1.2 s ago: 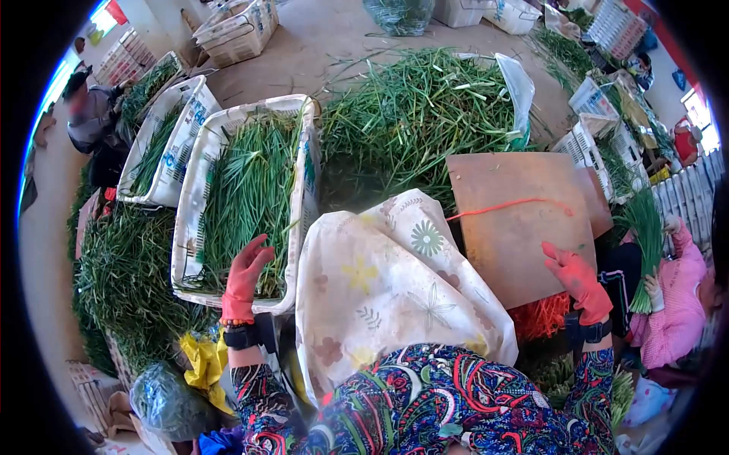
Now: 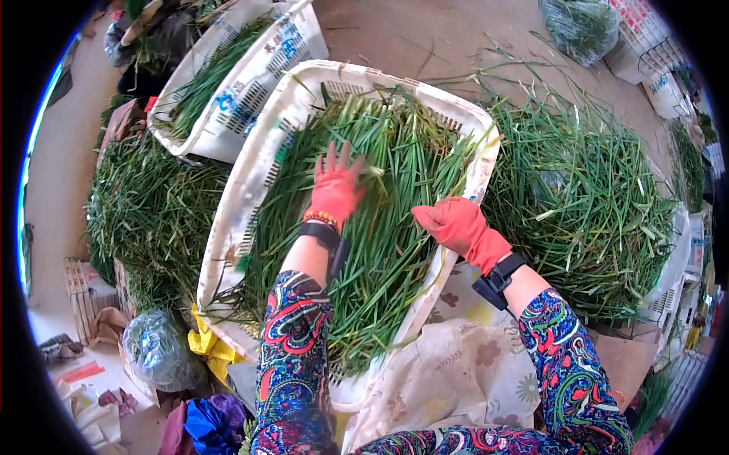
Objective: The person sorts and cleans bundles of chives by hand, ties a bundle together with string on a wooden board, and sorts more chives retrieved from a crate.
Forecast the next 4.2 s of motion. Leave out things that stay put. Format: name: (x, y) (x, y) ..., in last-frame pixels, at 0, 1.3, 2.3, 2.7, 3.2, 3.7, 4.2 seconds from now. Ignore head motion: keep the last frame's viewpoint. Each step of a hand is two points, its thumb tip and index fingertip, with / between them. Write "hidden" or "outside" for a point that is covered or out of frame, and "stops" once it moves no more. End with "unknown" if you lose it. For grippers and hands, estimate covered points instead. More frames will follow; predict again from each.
white plastic crate of chives: (353, 227) (354, 212) (393, 385) stops
small handful of chives: hidden (344, 119) (535, 438) (635, 436) hidden hidden hidden
left hand: (360, 183)/(360, 160) (333, 129)/(322, 120) (521, 454)/(527, 431) (629, 366)/(622, 357) unknown
right hand: (423, 218)/(429, 220) (429, 220)/(420, 215) (595, 409)/(571, 397) unknown

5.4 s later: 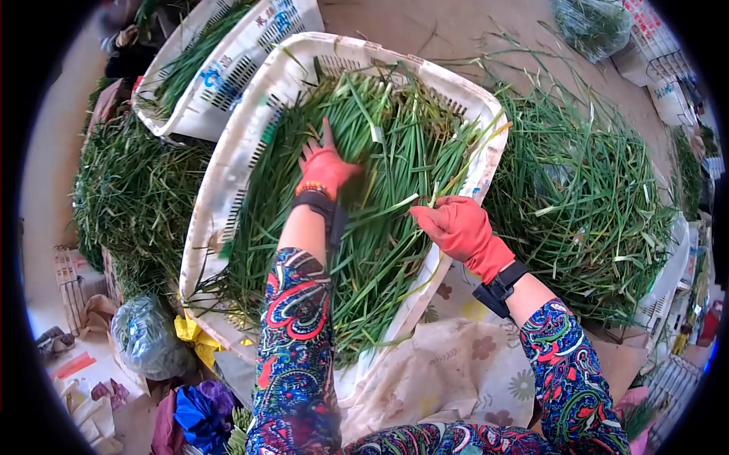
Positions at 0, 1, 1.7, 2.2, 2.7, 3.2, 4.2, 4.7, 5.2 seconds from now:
white plastic crate of chives: (345, 210) (317, 225) stops
large bundle of chives: (359, 176) (395, 223) (434, 304) (465, 359) hidden outside outside outside (448, 454)
left hand: (362, 170)/(321, 120) (390, 294)/(383, 222) (446, 322)/(430, 255) (455, 393)/(403, 304) outside/(121, 438) outside outside outside outside
right hand: (423, 222)/(419, 214) (486, 196)/(457, 184) (513, 295)/(447, 238) (431, 385)/(485, 298) unknown

